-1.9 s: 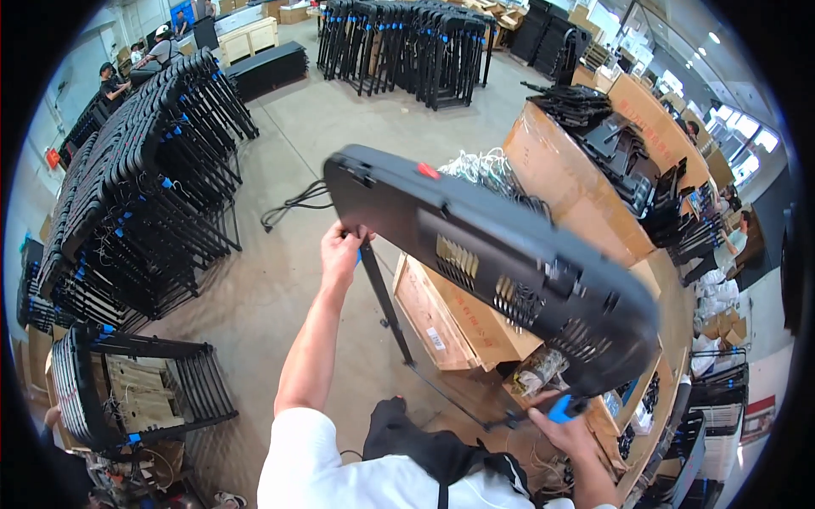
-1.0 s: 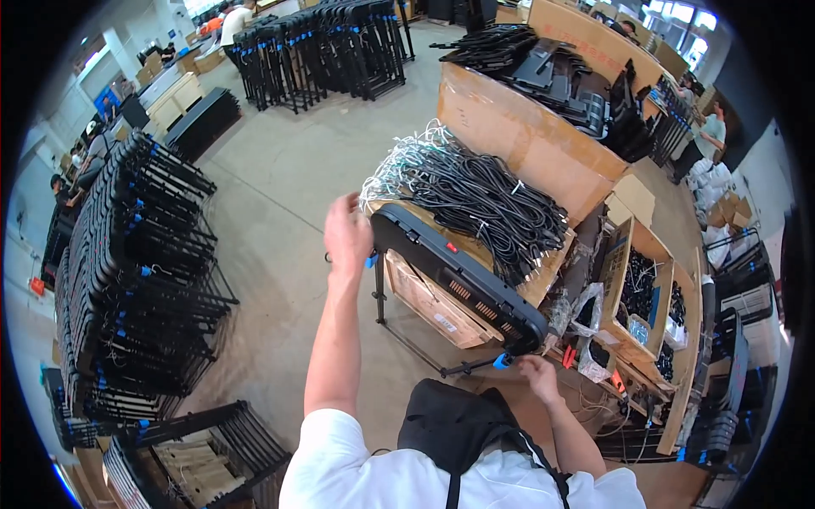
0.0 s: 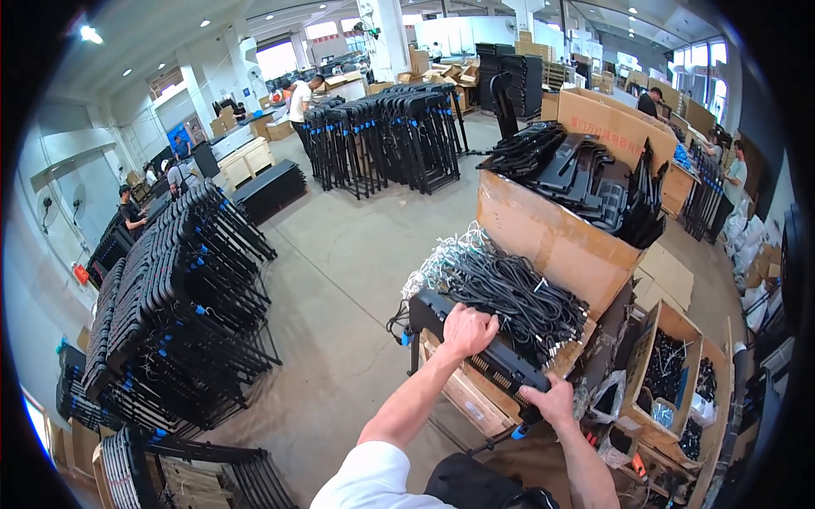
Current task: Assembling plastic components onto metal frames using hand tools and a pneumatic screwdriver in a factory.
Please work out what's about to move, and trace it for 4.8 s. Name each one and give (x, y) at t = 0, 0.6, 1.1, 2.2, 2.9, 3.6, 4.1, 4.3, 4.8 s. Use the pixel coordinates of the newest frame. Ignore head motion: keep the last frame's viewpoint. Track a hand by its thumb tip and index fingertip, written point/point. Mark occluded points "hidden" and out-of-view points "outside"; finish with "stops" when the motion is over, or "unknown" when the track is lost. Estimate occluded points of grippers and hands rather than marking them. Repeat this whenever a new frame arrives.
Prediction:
left hand: (496, 319)/(484, 331) (488, 319)/(474, 331) (491, 309)/(479, 318) (489, 305)/(474, 313) (487, 305)/(474, 312) (487, 304)/(475, 312) (485, 306)/(471, 313) (478, 302)/(464, 311) (492, 302)/(476, 309)
right hand: (523, 394)/(538, 387) (512, 396)/(528, 389) (511, 389)/(528, 384) (507, 391)/(525, 382) (507, 391)/(524, 385) (508, 390)/(524, 383) (505, 392)/(520, 386) (500, 391)/(517, 382) outside

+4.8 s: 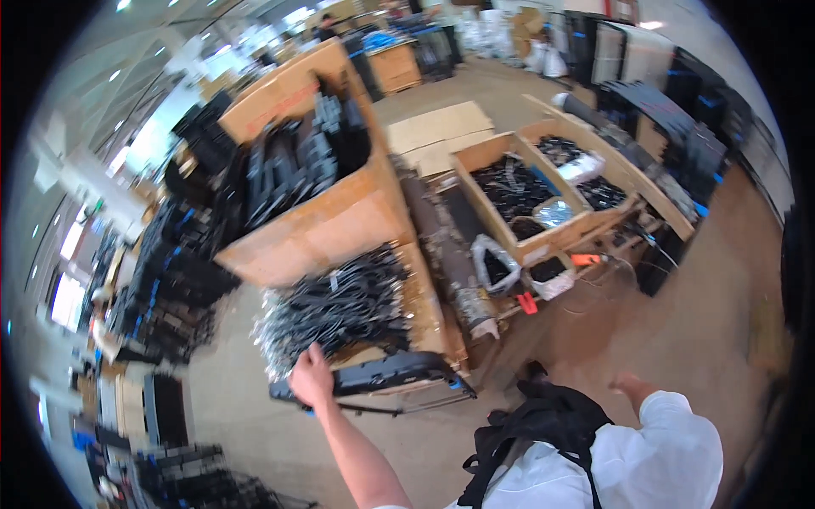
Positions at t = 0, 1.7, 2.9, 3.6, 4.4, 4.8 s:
black frame with vented plastic panel: (363, 379) hidden (358, 407) stops
black metal frame with blue tape: hidden (690, 191) (693, 291) (659, 224) (540, 210) (547, 225)
left hand: (318, 343)/(318, 357) (551, 344)/(538, 341) (718, 274)/(711, 278) (647, 231)/(643, 234) (449, 299)/(446, 305) (439, 307)/(427, 311)
right hand: (607, 390)/(608, 387) (688, 186)/(686, 192) (656, 343)/(647, 350) (677, 295)/(669, 299) (652, 188)/(653, 192) (636, 237)/(633, 236)

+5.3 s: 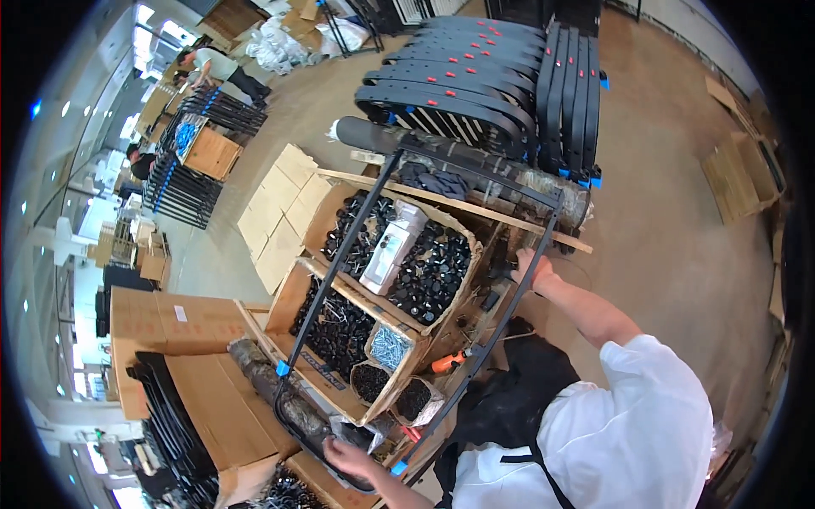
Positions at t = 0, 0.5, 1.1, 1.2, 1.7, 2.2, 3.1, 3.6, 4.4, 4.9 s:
pneumatic screwdriver with hose: (520, 263) (538, 280) (599, 193) (593, 192) (587, 190) (581, 192) (589, 197) (459, 122) (384, 114) (384, 118)
left hand: (334, 443)/(325, 441) (468, 310)/(468, 303) (593, 167)/(598, 169) (590, 165)/(593, 171) (581, 165)/(585, 168) (574, 173)/(579, 176) (583, 162)/(585, 173) (442, 95)/(454, 108) (366, 98)/(379, 105) (367, 104)/(380, 110)
right hand: (515, 272)/(522, 259) (533, 295)/(535, 289) (595, 209)/(596, 204) (591, 208)/(592, 201) (588, 206)/(594, 207) (582, 208)/(588, 200) (586, 216)/(590, 217) (459, 139)/(476, 143) (391, 124)/(402, 126) (391, 129)/(407, 131)

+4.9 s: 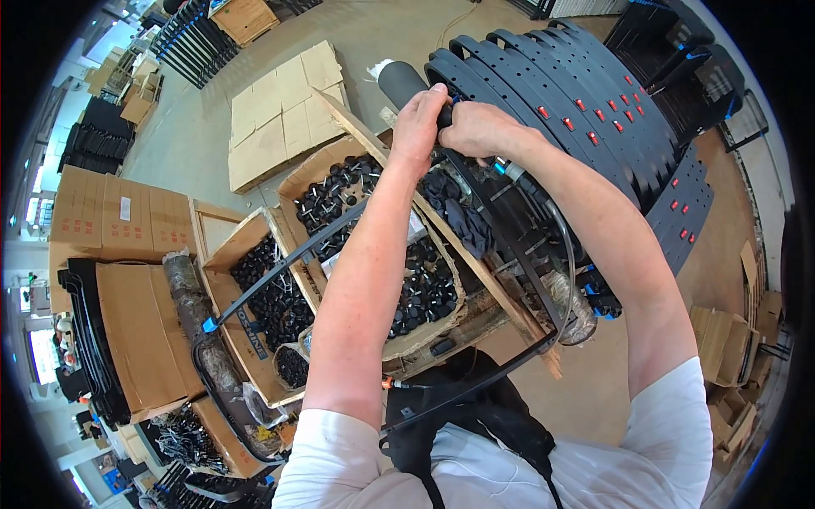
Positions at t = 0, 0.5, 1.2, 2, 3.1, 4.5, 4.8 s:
pneumatic screwdriver with hose: (450, 121) (452, 123) (388, 165) (262, 241) (266, 249) (393, 459) (396, 452)
left hand: (438, 86)/(449, 101) (437, 90)/(450, 103) (363, 133)/(383, 141) (238, 220)/(258, 221) (241, 226)/(259, 222) (387, 453)/(392, 443) (389, 454)/(393, 444)
right hand: (450, 138)/(467, 149) (453, 148)/(461, 151) (386, 193)/(408, 191) (265, 261)/(284, 252) (277, 267)/(284, 263) (400, 471)/(422, 463) (405, 463)/(412, 438)

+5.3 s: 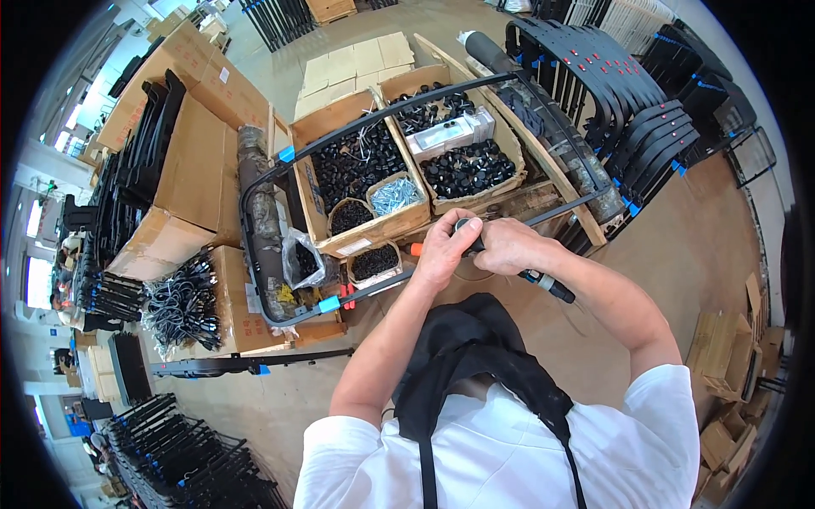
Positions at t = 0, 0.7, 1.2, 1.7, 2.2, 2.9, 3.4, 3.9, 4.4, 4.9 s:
pneumatic screwdriver with hose: (476, 243) (379, 219) (314, 215) (315, 212) (314, 208) (314, 207) (313, 209) (322, 204) stops
left hand: (476, 222)/(478, 222) (349, 198)/(371, 204) (302, 198)/(307, 211) (306, 195)/(310, 209) (307, 192)/(309, 206) (307, 189)/(305, 204) (308, 193)/(306, 208) (322, 192)/(312, 206) (320, 189)/(309, 204) (321, 186)/(307, 199)
right hand: (486, 259)/(495, 255) (399, 242)/(392, 204) (323, 228)/(316, 204) (321, 225)/(319, 198) (320, 222)/(317, 191) (321, 222)/(316, 202) (321, 226)/(317, 205) (336, 221)/(331, 196) (337, 220)/(332, 194) (338, 216)/(330, 189)

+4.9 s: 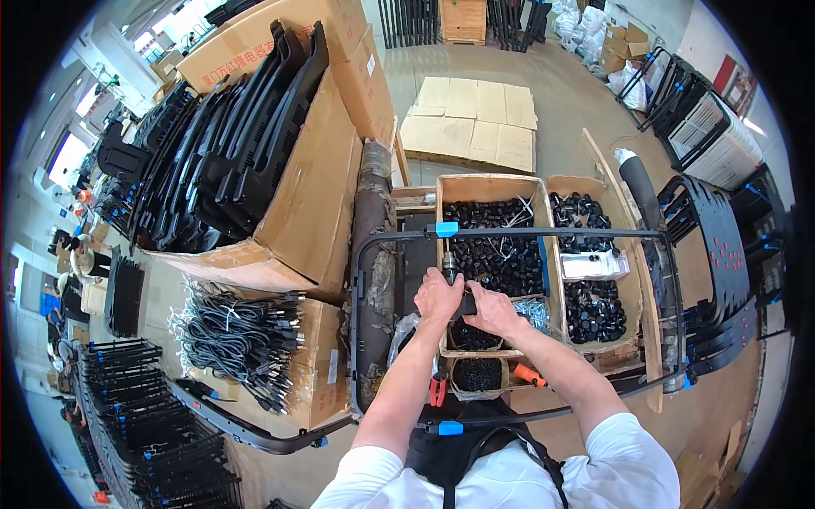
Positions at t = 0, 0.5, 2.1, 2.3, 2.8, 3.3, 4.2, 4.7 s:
pneumatic screwdriver with hose: (457, 290) (457, 285) (461, 417) (450, 449) (440, 458) (434, 450) (428, 446) (427, 450)
left hand: (461, 276)/(437, 279) (462, 270)/(436, 274) (465, 404)/(458, 401) (456, 444)/(449, 444) (440, 450)/(441, 454) (436, 444)/(432, 447) stops
right hand: (468, 317)/(472, 285) (468, 311)/(469, 282) (476, 440)/(477, 417) (473, 470)/(468, 451) (455, 482)/(455, 459) (446, 478)/(449, 453) (439, 474)/(441, 456) (440, 476)/(440, 459)

